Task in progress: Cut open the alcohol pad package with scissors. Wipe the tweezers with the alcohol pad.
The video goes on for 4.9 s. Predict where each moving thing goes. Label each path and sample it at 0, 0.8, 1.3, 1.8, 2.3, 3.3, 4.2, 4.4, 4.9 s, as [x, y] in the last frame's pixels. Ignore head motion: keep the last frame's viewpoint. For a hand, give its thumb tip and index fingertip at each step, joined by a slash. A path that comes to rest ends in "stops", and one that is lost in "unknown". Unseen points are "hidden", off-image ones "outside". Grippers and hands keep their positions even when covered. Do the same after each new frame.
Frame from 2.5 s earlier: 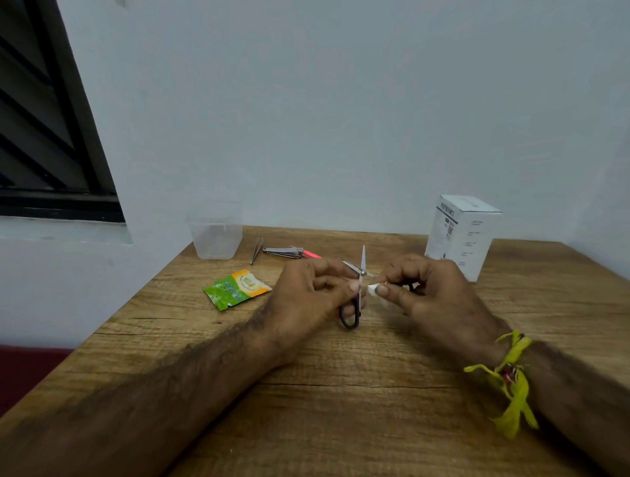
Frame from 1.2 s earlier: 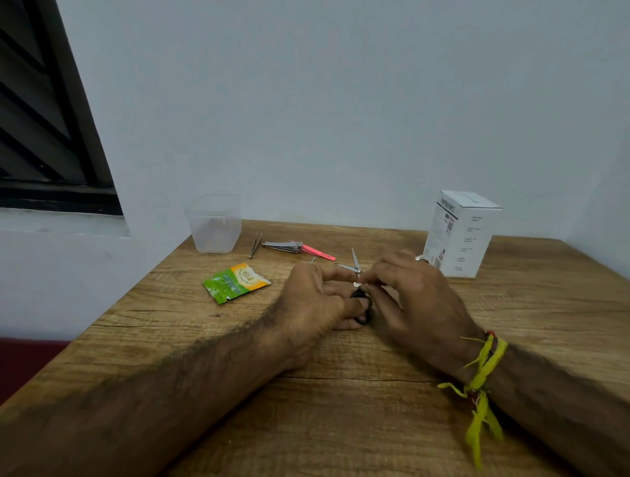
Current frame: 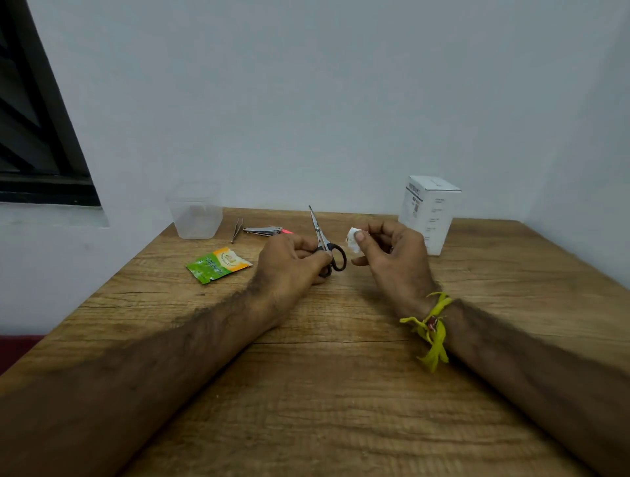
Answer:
small black-handled scissors: [326, 247] [170, 159] [192, 208] [194, 212] stops
white alcohol pad: [354, 240] [313, 227] [314, 221] [321, 221] [320, 222] [334, 210] [298, 223] [295, 231] [297, 230]
curved metal tweezers: [236, 232] [236, 232] [236, 232] hidden hidden [294, 234] [299, 244] stops
left hand: [328, 254]/[326, 252] [158, 171]/[157, 159] [197, 184]/[189, 180] [247, 220]/[241, 215] [241, 223]/[239, 215] [304, 249]/[301, 258] [306, 260]/[299, 243] stops
right hand: [360, 233]/[356, 232] [314, 226]/[310, 224] [313, 218]/[312, 220] [319, 217]/[318, 216] [321, 219]/[318, 221] [335, 211]/[331, 206] [309, 225]/[302, 219] [307, 229]/[301, 224] [312, 231]/[303, 220]

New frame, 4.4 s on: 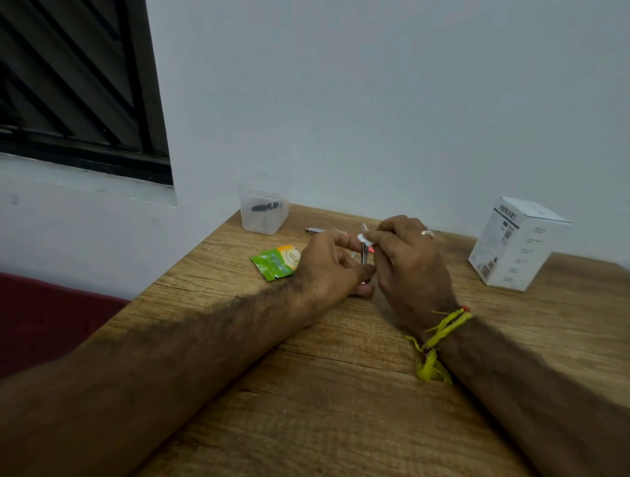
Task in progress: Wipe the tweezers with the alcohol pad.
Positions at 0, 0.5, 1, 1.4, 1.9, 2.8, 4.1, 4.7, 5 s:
white alcohol pad: [364, 239] [366, 238] [364, 239] [364, 243] [357, 248] [358, 241] [343, 251] [336, 255] [333, 267]
curved metal tweezers: [364, 253] [366, 255] [365, 254] [365, 252] [360, 248] [362, 236] [346, 245] [340, 244] [335, 243]
left hand: [370, 272]/[361, 251] [372, 274]/[365, 254] [372, 273]/[361, 252] [375, 268]/[363, 250] [375, 267]/[362, 234] [370, 261]/[361, 229] [343, 226]/[337, 232] [339, 225]/[336, 231] [332, 221]/[330, 228]
right hand: [378, 238]/[372, 233] [382, 242]/[374, 228] [378, 246]/[368, 234] [373, 246]/[367, 236] [374, 248]/[364, 237] [378, 243]/[362, 234] [357, 253]/[346, 246] [356, 259]/[344, 254] [353, 269]/[338, 264]

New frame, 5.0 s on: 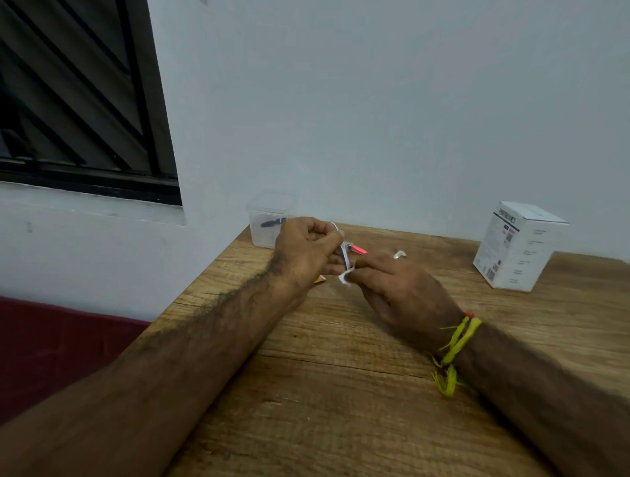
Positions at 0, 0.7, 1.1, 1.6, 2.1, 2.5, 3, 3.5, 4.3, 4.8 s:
white alcohol pad: [345, 277] [370, 237] [371, 240] [374, 234] [378, 233] [369, 246] [375, 233] [370, 246] [356, 263] [367, 252]
curved metal tweezers: [345, 254] [360, 259] [371, 266] [375, 264] [376, 266] [370, 264] [375, 263] [370, 263] [360, 270] [348, 259]
left hand: [341, 233]/[339, 240] [372, 250]/[368, 244] [376, 260]/[371, 244] [374, 261]/[373, 249] [371, 266]/[377, 253] [365, 263]/[371, 251] [369, 262]/[378, 253] [365, 261]/[373, 250] [364, 234]/[363, 247] [345, 231]/[344, 237]
right hand: [364, 278]/[349, 274] [376, 243]/[374, 236] [384, 244]/[378, 234] [386, 241]/[379, 231] [389, 242]/[381, 233] [384, 251]/[374, 240] [387, 237]/[380, 227] [384, 251]/[373, 241] [367, 264]/[355, 255] [372, 257]/[366, 252]

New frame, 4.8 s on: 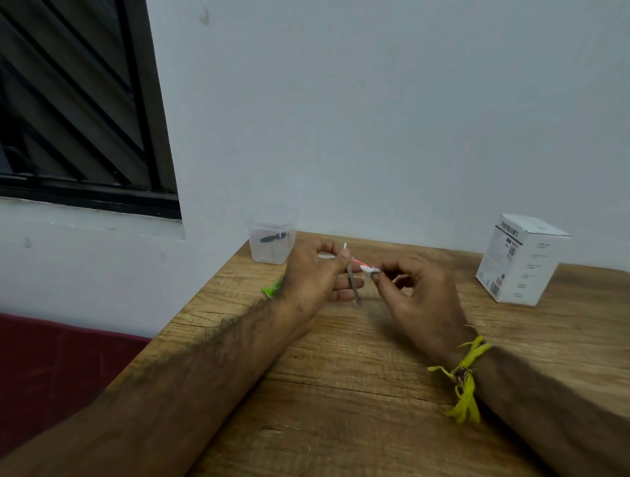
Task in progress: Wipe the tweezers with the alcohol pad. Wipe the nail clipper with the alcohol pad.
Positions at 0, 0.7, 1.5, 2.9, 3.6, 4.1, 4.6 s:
white alcohol pad: [370, 269] [370, 273] [369, 280] [380, 270] [408, 241] [408, 246] [413, 246]
curved metal tweezers: [351, 276] [362, 284] [364, 282] [297, 206] [284, 229] [277, 242] [277, 242]
thin metal manicure pick: hidden hidden hidden [383, 283] [383, 283] [383, 283] [403, 285]
left hand: [348, 248]/[347, 254] [365, 260]/[366, 260] [358, 255]/[358, 257] [291, 207]/[288, 211] [313, 194]/[300, 188] unknown
right hand: [376, 274]/[369, 269] [371, 272]/[367, 271] [367, 277]/[367, 278] [385, 274]/[379, 268] [412, 245]/[409, 243] [408, 246]/[407, 246] [413, 247]/[413, 248]

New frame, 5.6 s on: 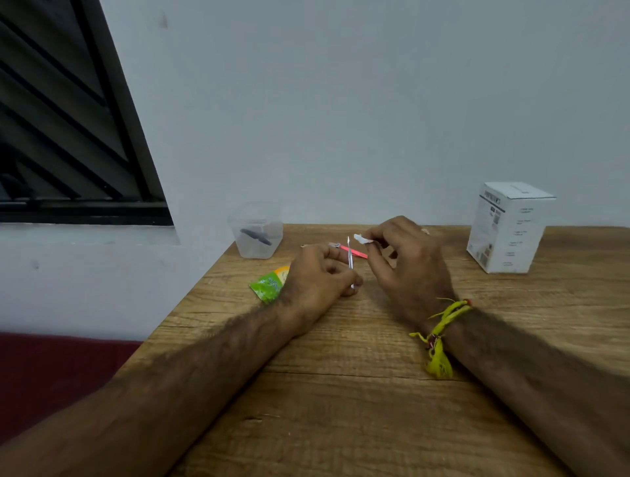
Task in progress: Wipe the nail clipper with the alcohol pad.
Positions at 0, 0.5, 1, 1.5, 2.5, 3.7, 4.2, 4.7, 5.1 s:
white alcohol pad: [362, 239] [347, 258] [347, 253] [348, 253] [363, 247] [348, 271] [346, 287] [344, 294] [348, 293]
thin metal manicure pick: [350, 262] [329, 279] [332, 275] [336, 276] [353, 287] [332, 281] [331, 289] [327, 290] [326, 286]
left hand: [351, 280]/[352, 269] [356, 289]/[351, 281] [358, 290]/[354, 281] [360, 293]/[355, 283] [364, 297]/[358, 284] [358, 281]/[355, 258] [348, 263]/[347, 267] [343, 264]/[341, 268] [343, 261]/[340, 265]
right hand: [373, 243]/[366, 239] [358, 261]/[350, 257] [360, 260]/[353, 254] [360, 259]/[352, 253] [371, 253]/[364, 249] [359, 274]/[349, 271] [361, 289]/[349, 284] [353, 299]/[347, 293] [355, 301]/[351, 297]

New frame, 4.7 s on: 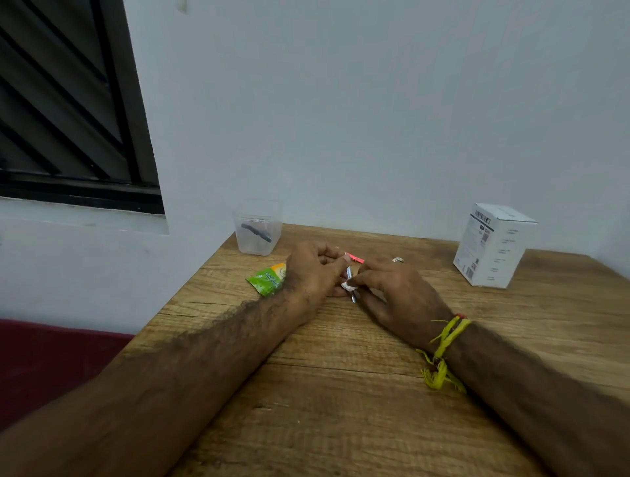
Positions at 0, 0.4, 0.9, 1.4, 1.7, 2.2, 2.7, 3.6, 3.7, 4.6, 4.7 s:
white alcohol pad: [348, 286] [351, 286] [349, 294] [360, 288] [373, 250] [375, 246] [370, 254] [368, 256] [369, 252] [366, 267] [358, 264]
thin metal manicure pick: [350, 278] [352, 273] [348, 273] [342, 267] [354, 264] [365, 267] [370, 272] [369, 273] [368, 271] [367, 275] [363, 273]
left hand: [347, 258]/[343, 262] [347, 255]/[343, 258] [345, 255]/[340, 259] [337, 246]/[335, 251] [355, 261]/[356, 257] [368, 268]/[376, 265] [371, 278]/[370, 275] [371, 280]/[370, 267] [370, 280]/[369, 261] [370, 278]/[367, 256] [368, 278]/[365, 255]
right hand: [356, 292]/[350, 286] [358, 294]/[354, 290] [356, 295]/[350, 297] [371, 278]/[361, 277] [379, 255]/[373, 248] [385, 253]/[379, 244] [380, 258]/[373, 250] [379, 259]/[372, 252] [379, 259]/[370, 252] [370, 270]/[366, 260] [369, 270]/[366, 262]

